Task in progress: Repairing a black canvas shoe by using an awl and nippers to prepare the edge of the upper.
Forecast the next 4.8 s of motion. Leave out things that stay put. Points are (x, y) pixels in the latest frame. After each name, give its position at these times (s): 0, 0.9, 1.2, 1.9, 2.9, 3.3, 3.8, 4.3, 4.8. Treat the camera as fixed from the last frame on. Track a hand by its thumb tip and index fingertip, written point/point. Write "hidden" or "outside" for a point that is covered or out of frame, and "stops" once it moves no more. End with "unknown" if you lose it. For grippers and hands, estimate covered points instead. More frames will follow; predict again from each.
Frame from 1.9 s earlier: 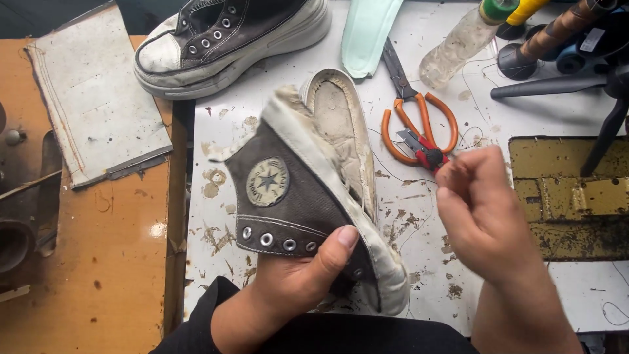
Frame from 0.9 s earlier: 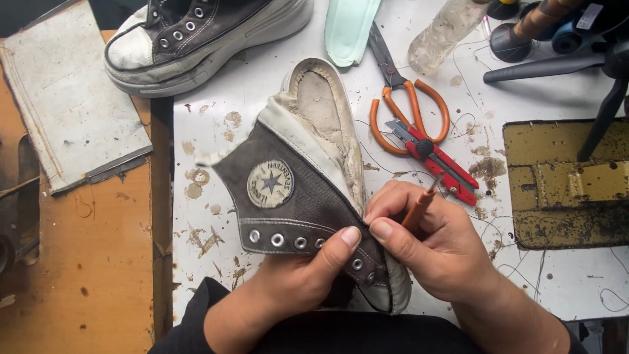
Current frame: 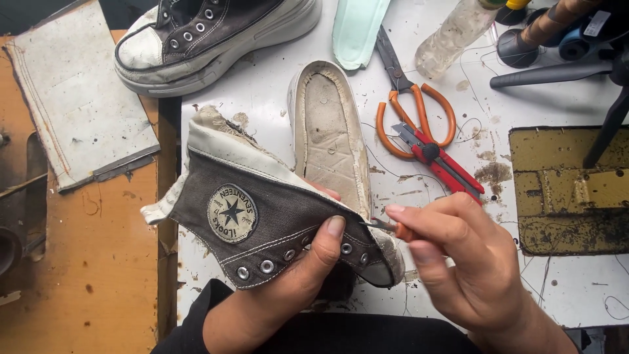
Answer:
black canvas shoe upper: (275, 211) (273, 213) (279, 205) (330, 223) (316, 209) (288, 210) (277, 212) stops
orange-handled awl: (401, 231) (380, 231) (373, 231) (436, 211) (372, 219) (373, 228) (373, 242) (373, 238) (361, 226)
left hand: (335, 218)/(330, 195) (334, 219)/(330, 198) (322, 219)/(333, 203) (381, 252)/(376, 259) (364, 232)/(377, 211) (339, 221)/(343, 200) (331, 218)/(330, 195) (333, 221)/(332, 196) (332, 225)/(345, 226)
right hand: (420, 242)/(402, 208) (391, 244)/(388, 223) (383, 242)/(374, 229) (426, 233)/(437, 218) (370, 229)/(370, 213) (414, 246)/(411, 215) (391, 260)/(380, 232) (389, 254)/(379, 227) (377, 245)/(371, 224)

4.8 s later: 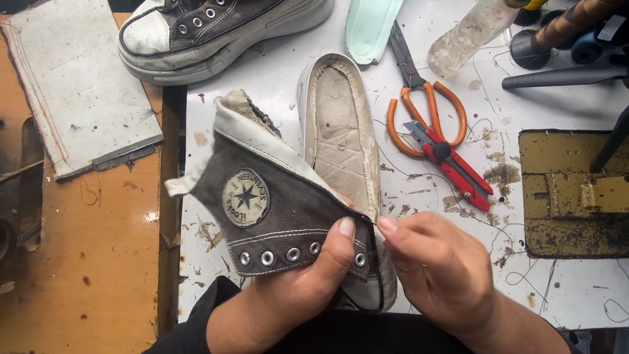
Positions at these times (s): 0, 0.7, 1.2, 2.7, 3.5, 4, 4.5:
black canvas shoe upper: (288, 208) (334, 220) (331, 217) (291, 217) (289, 210) (297, 212) (303, 209)
orange-handled awl: (377, 225) (434, 232) (395, 226) (380, 233) (382, 236) stops
left hand: (349, 225)/(360, 225) (383, 244)/(388, 211) (384, 237)/(395, 208) (355, 226)/(346, 202) (341, 229)/(354, 212) (325, 213)/(347, 204) (334, 217)/(356, 207)
right hand: (393, 245)/(388, 224) (408, 248)/(418, 239) (392, 232)/(396, 229) (401, 248)/(391, 232) (395, 253)/(390, 229) (391, 251)/(383, 231) (396, 248)/(384, 233)

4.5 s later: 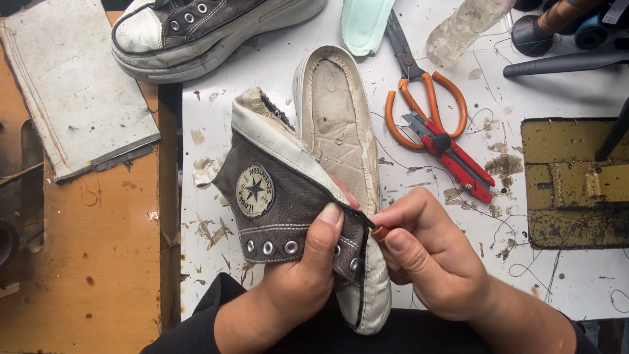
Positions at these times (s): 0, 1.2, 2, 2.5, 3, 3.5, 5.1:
black canvas shoe upper: (298, 205) (309, 215) (334, 210) (322, 211) (279, 206) (276, 216) (280, 205)
orange-handled awl: (379, 232) (387, 240) (403, 231) (416, 213) (400, 244) (391, 237) (373, 232)
left hand: (328, 212)/(351, 201) (353, 227)/(371, 219) (387, 245)/(402, 222) (370, 236)/(386, 199) (340, 209)/(335, 190) (347, 217)/(336, 196) (332, 215)/(345, 190)
right hand: (393, 241)/(380, 227) (397, 243)/(395, 228) (396, 237)/(401, 239) (391, 225)/(397, 233) (414, 262)/(404, 229) (401, 252)/(395, 225) (380, 238)/(376, 216)

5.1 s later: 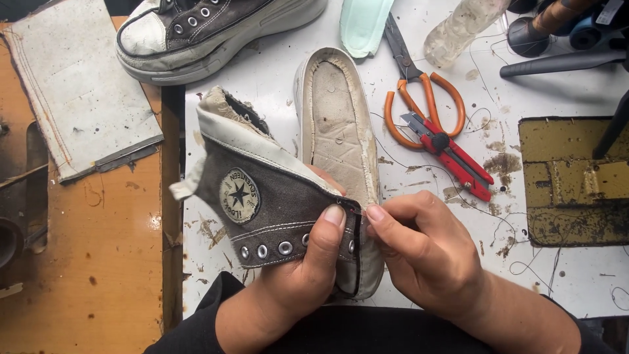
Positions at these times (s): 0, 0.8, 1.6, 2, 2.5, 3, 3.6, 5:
black canvas shoe upper: (280, 202) (323, 210) (296, 206) (298, 207) (293, 226) (261, 234) (266, 225) (270, 225)
orange-handled awl: (371, 228) (413, 227) (455, 208) (416, 218) (437, 225) (376, 230) (385, 234) (399, 238)
left hand: (331, 210)/(344, 187) (382, 235)/(385, 201) (350, 229)/(352, 203) (386, 230)/(365, 194) (376, 240)/(361, 200) (349, 226)/(326, 189) (348, 222)/(337, 203) (358, 237)/(347, 216)
right hand: (379, 234)/(374, 211) (396, 227)/(397, 223) (421, 223)/(410, 214) (388, 217)/(393, 213) (410, 214)/(412, 215) (396, 249)/(389, 224) (403, 253)/(400, 229) (424, 260)/(412, 232)

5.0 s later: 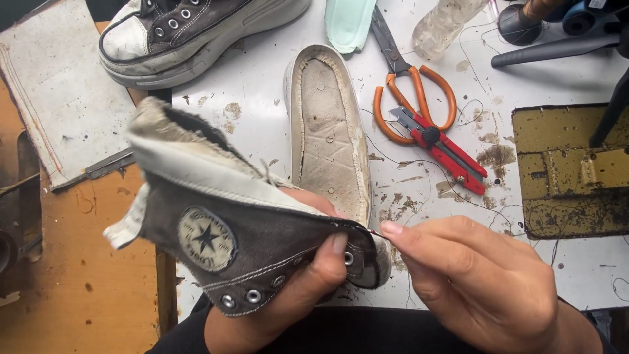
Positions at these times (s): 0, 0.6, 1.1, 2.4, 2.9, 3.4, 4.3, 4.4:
black canvas shoe upper: (251, 228) (246, 249) (254, 228) (289, 221) (257, 235) (252, 246) (270, 210) (265, 208)
orange-handled awl: (383, 237) (379, 247) (380, 244) (405, 208) (382, 242) (388, 243) (375, 244) (373, 235)
left hand: (340, 237)/(330, 217) (345, 257)/(340, 234) (338, 239)/(340, 223) (369, 239)/(370, 215) (349, 226)/(340, 207) (350, 231)/(342, 217) (334, 229)/(349, 214) (335, 224)/(345, 208)
right hand: (408, 259)/(396, 231) (413, 262)/(391, 236) (398, 257)/(377, 236) (391, 225)/(387, 226) (402, 267)/(394, 240) (408, 263)/(397, 237) (393, 251)/(376, 229) (385, 249)/(379, 227)

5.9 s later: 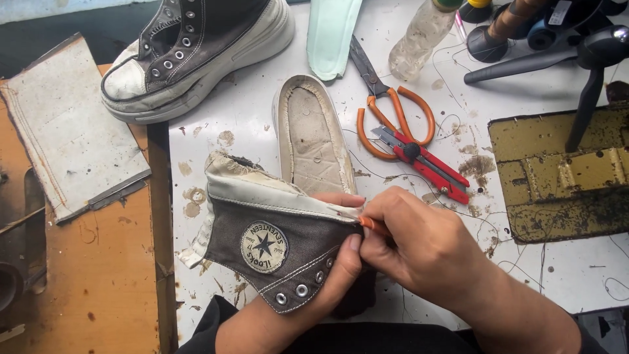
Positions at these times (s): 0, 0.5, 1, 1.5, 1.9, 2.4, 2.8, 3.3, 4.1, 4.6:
black canvas shoe upper: (290, 234) (275, 234) (272, 235) (249, 238) (251, 248) (243, 224) (248, 220) (264, 219) (286, 223) (268, 227)
orange-handled awl: (371, 223) (399, 210) (380, 218) (359, 236) (355, 233) (353, 233) (358, 235) (359, 234) (369, 214) (390, 191)
left hand: (356, 235)/(358, 200) (340, 234)/(348, 203) (337, 231)/(338, 209) (310, 221)/(305, 199) (317, 230)/(307, 203) (304, 220)/(309, 206) (306, 222)/(313, 210) (332, 229)/(339, 214) (349, 230)/(349, 205) (331, 221)/(332, 206)
right hand: (365, 227)/(369, 223) (374, 224)/(372, 210) (359, 225)/(367, 205) (372, 259)/(367, 236) (366, 256)/(365, 233) (365, 241)/(359, 225) (376, 244)/(366, 227) (373, 243)/(364, 225) (359, 215)/(367, 213) (390, 212)/(378, 199)

